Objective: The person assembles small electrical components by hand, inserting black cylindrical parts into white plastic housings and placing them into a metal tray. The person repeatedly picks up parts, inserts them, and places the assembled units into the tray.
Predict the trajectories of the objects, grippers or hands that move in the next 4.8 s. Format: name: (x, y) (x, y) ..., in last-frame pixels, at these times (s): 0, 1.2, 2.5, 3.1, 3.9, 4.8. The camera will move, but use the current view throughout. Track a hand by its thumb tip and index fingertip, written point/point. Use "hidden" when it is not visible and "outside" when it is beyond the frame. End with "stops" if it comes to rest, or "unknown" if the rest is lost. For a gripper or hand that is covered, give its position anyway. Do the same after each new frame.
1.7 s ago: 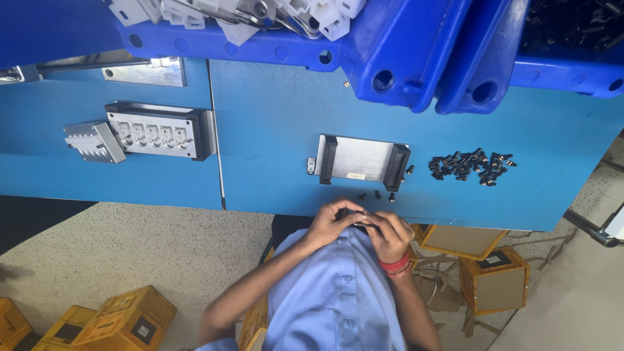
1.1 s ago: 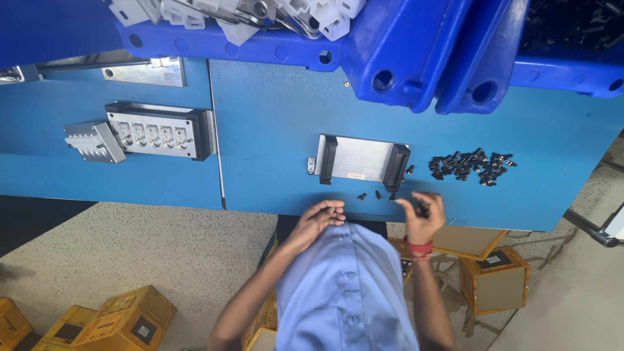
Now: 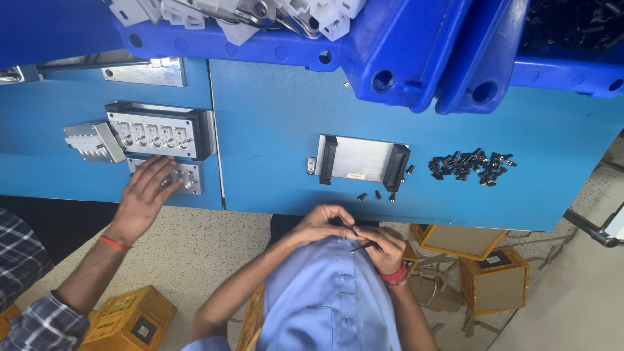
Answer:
thin black hand tool: (364, 247) hidden (351, 94) (354, 237) hidden hidden
left hand: (351, 235)/(352, 225) (337, 213)/(342, 206) (320, 210)/(326, 202) (345, 218)/(349, 217) unknown
right hand: (356, 237)/(359, 229) (374, 140)/(374, 134) (361, 104)/(363, 93) (351, 225)/(350, 217) (398, 212)/(405, 212) (384, 163)/(385, 152)

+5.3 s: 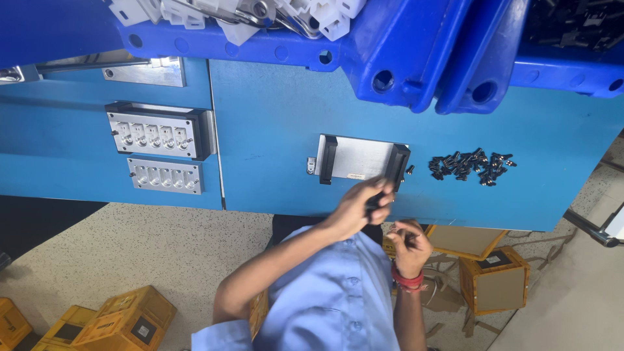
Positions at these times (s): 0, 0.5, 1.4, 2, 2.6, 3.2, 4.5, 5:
thin black hand tool: (408, 237) (377, 244) (403, 248) (402, 153) (355, 179) (348, 234) hidden hidden
handful of small black cylindrical parts: (373, 203) (336, 222) (374, 233) (337, 230) (304, 229) (316, 219) (323, 227) (341, 223)
left hand: (384, 186)/(387, 192) (344, 205)/(354, 215) (387, 244)/(388, 239) (344, 225)/(350, 212) (316, 230)/(320, 223) (332, 229)/(336, 225) (338, 224)/(342, 216) (357, 231)/(361, 223)
right hand: (389, 233)/(397, 224) (358, 236)/(369, 227) (386, 248)/(393, 235) (385, 152)/(389, 140) (339, 173)/(340, 168) (332, 234)/(346, 228) (374, 97)/(376, 93) (361, 235)/(367, 227)

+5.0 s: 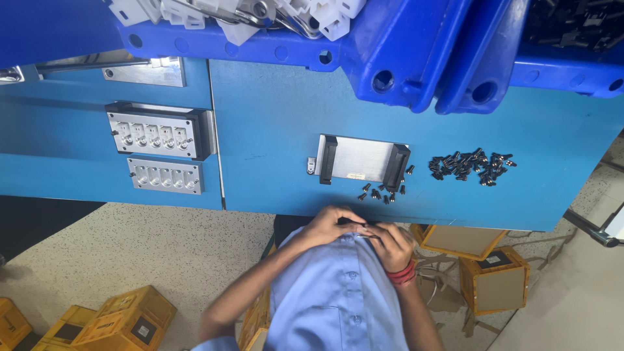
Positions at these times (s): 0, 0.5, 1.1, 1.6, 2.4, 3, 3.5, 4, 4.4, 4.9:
thin black hand tool: hidden (390, 254) (436, 167) hidden hidden (382, 232) (404, 235) (420, 205) (410, 114) (379, 231)
handful of small black cylindrical parts: (344, 221) (364, 234) (343, 223) (337, 221) (327, 210) (343, 209) (365, 217) (370, 226) (355, 225) (336, 215)
left hand: (361, 229)/(364, 221) (374, 250)/(373, 244) (356, 220)/(363, 213) (345, 219)/(351, 213) (342, 213)/(349, 206) (357, 211)/(363, 203) (382, 221)/(386, 215) (382, 224)/(388, 220) (369, 227)/(373, 218) (352, 220)/(354, 212)
right hand: (365, 234)/(371, 226) (372, 254)/(379, 241) (417, 161)/(426, 155) (395, 101)/(407, 86) (389, 198)/(383, 190) (376, 225)/(376, 218) (390, 226)/(398, 219) (401, 208)/(412, 193) (390, 122)/(404, 109) (366, 226)/(369, 217)

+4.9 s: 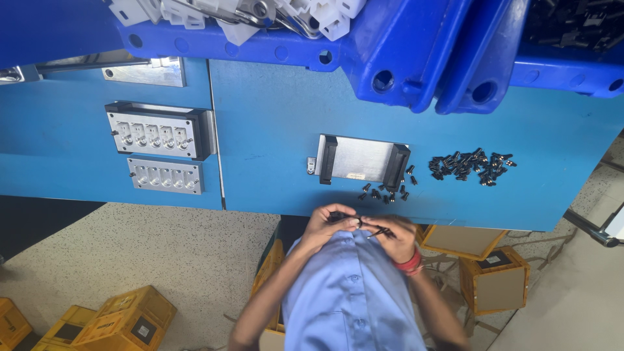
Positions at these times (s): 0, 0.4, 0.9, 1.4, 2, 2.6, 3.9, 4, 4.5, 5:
thin black hand tool: (379, 232) (378, 242) (427, 197) (432, 187) (439, 173) (381, 241) hidden hidden (436, 143) (402, 183)
handful of small black cylindrical parts: (336, 215) (355, 226) (355, 219) (341, 224) (342, 216) (363, 224) hidden hidden (338, 224) (336, 222)
left hand: (352, 221)/(354, 213) (369, 239)/(366, 230) (364, 216)/(371, 214) (362, 227)/(362, 221) (361, 220)/(365, 213) (379, 232)/(378, 227) (353, 218)/(359, 208) (356, 220)/(361, 209) (356, 225)/(362, 217) (305, 218)/(310, 212)
right hand: (366, 227)/(369, 218) (366, 245)/(370, 231) (413, 189)/(423, 181) (426, 85)/(428, 81) (420, 164)/(422, 160) (384, 236)/(389, 230) (420, 103)/(431, 96) (417, 91)/(427, 83) (419, 132)/(429, 125) (361, 191)/(349, 189)

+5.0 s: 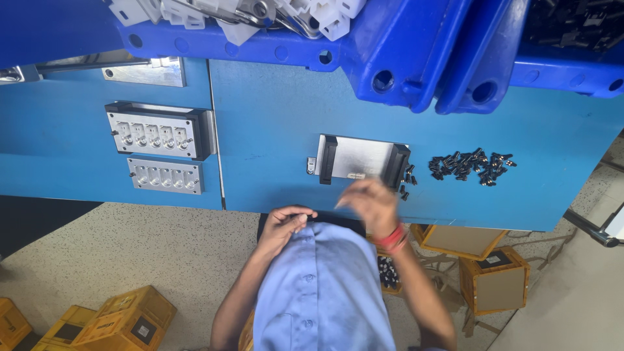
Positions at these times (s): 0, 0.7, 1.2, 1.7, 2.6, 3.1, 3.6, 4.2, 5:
thin black hand tool: (403, 182) (357, 238) (431, 255) (449, 256) (407, 215) (442, 142) (414, 193) (385, 245) (438, 141)
handful of small black cylindrical parts: (337, 222) (334, 220) (392, 228) (411, 229) hidden hidden hidden hidden hidden
left hand: (306, 218)/(311, 211) (354, 223)/(350, 211) (413, 236)/(410, 228) (432, 234)/(426, 225) (386, 232)/(386, 222) (362, 236)/(368, 229) (350, 238)/(352, 233) (371, 241)/(370, 237) (345, 222)/(348, 218)
right hand: (363, 191)/(351, 189) (358, 228)/(368, 215) (412, 241)/(448, 234) (432, 241)/(467, 234) (399, 221)/(406, 208) (428, 137)/(432, 129) (410, 123)/(407, 116) (369, 243)/(373, 232) (423, 137)/(429, 129)

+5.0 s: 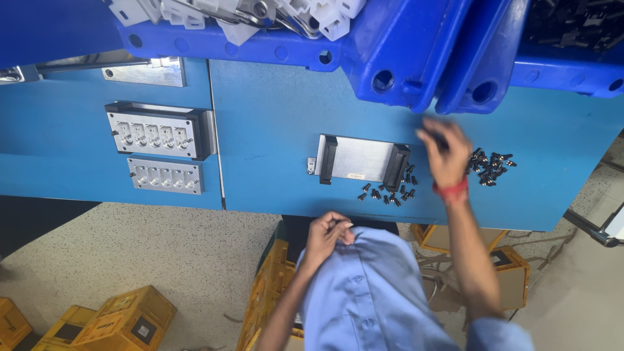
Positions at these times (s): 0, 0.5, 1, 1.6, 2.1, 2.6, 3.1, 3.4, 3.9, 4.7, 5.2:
metal tray with five slots: (165, 176) (165, 176) (165, 176) (167, 178) (367, 180) (364, 169) stops
white plastic housing: (311, 166) (311, 166) (311, 166) (311, 166) (311, 166) (311, 166) (320, 211) (313, 224) (313, 213) (342, 166) (338, 164)
thin black hand tool: (438, 139) (396, 190) (354, 241) (322, 227) (358, 273) (392, 230) (349, 226) (334, 225) (336, 244) (381, 217) hidden
left hand: (346, 221)/(348, 217) (337, 231)/(339, 218) (348, 236)/(350, 230) (187, 189)/(178, 163) (165, 182)/(177, 173) (320, 182)/(304, 154) (317, 213)/(317, 202) (317, 230)/(317, 213) (316, 221)/(320, 203) (347, 177)/(338, 151) (344, 174)/(337, 155)
right hand: (424, 135)/(429, 127) (403, 128)/(403, 117) (352, 241)/(352, 231) (314, 237)/(321, 226) (358, 288)/(361, 273) (378, 243)/(388, 231) (335, 234)/(348, 223) (322, 229)/(325, 219) (331, 244)/(325, 234) (382, 232)/(385, 227) (405, 222)/(411, 216)

